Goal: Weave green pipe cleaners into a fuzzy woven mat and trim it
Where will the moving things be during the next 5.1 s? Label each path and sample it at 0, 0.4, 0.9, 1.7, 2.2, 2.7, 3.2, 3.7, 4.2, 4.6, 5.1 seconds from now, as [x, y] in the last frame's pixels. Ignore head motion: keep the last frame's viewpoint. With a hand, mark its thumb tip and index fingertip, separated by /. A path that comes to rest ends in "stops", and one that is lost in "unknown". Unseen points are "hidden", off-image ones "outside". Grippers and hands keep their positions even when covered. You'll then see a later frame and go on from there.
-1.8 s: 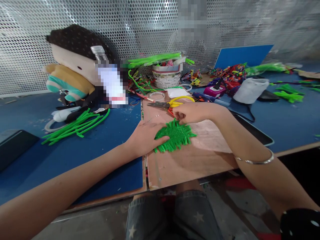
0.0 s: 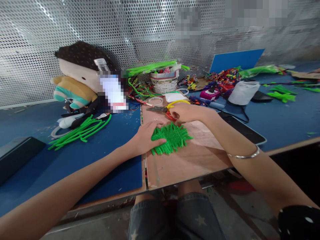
green woven pipe cleaner mat: [170, 139] [160, 139] [148, 114] [156, 106] [162, 117] [161, 122] [172, 139] [170, 140] stops
left hand: [166, 140]/[165, 124] [157, 129]/[154, 122] [139, 113]/[134, 110] [141, 113]/[128, 101] [149, 120]/[144, 107] [139, 115]/[139, 112] [165, 145]/[171, 142] [166, 147]/[170, 143] [170, 153]/[170, 143] [171, 155]/[170, 142] [172, 156]/[171, 141]
right hand: [178, 120]/[175, 119] [171, 108]/[169, 106] [164, 102]/[165, 104] [168, 106]/[159, 91] [168, 116]/[157, 97] [177, 121]/[160, 97] [181, 126]/[165, 116] [177, 128]/[168, 128] [173, 129]/[165, 128] [171, 129]/[166, 130] [169, 130]/[163, 130]

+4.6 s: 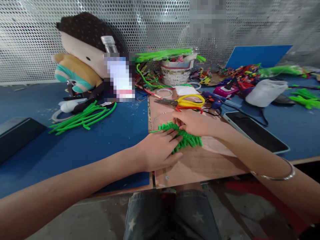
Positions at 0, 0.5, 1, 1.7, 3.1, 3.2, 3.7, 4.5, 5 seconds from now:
left hand: [181, 154]/[180, 139] [182, 156]/[180, 139] [183, 156]/[181, 137] [184, 156]/[180, 136] [184, 159]/[180, 138] stops
right hand: [182, 126]/[176, 126] [180, 126]/[174, 126] [178, 127]/[171, 126] [175, 127]/[168, 126] [177, 123]/[172, 123] [178, 124]/[173, 125] [182, 124]/[176, 120] [185, 124]/[178, 120] [186, 125]/[178, 122]

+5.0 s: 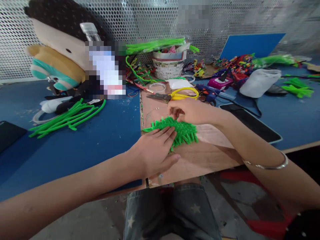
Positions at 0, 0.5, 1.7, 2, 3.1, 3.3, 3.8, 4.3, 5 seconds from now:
right hand: [180, 119]/[171, 117] [188, 117]/[181, 121] [188, 119]/[183, 123] [184, 118]/[182, 121] unknown

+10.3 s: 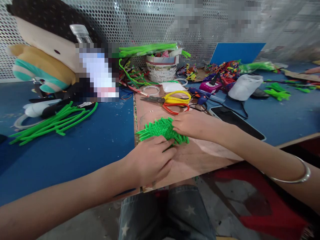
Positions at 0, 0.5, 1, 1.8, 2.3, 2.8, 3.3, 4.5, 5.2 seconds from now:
left hand: [172, 159]/[174, 153] [173, 159]/[176, 152] [173, 160]/[177, 152] [172, 160]/[175, 149] [173, 160]/[175, 149] [172, 160]/[174, 150] [172, 158]/[177, 147] stops
right hand: [177, 127]/[177, 128] [174, 125]/[176, 128] [176, 126]/[175, 128] [178, 125]/[177, 128] [174, 128]/[177, 127] [176, 125]/[175, 127] [177, 120]/[174, 123] [182, 126]/[177, 128] [180, 127]/[179, 130]

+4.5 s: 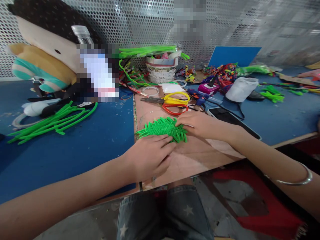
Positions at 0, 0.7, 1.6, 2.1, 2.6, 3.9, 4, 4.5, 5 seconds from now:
left hand: [171, 155]/[176, 145] [171, 156]/[174, 146] [171, 156]/[173, 146] [171, 156]/[174, 146] [171, 156]/[173, 147] [168, 161]/[171, 154] [167, 161]/[170, 156] [164, 162]/[165, 162] [163, 161]/[164, 161]

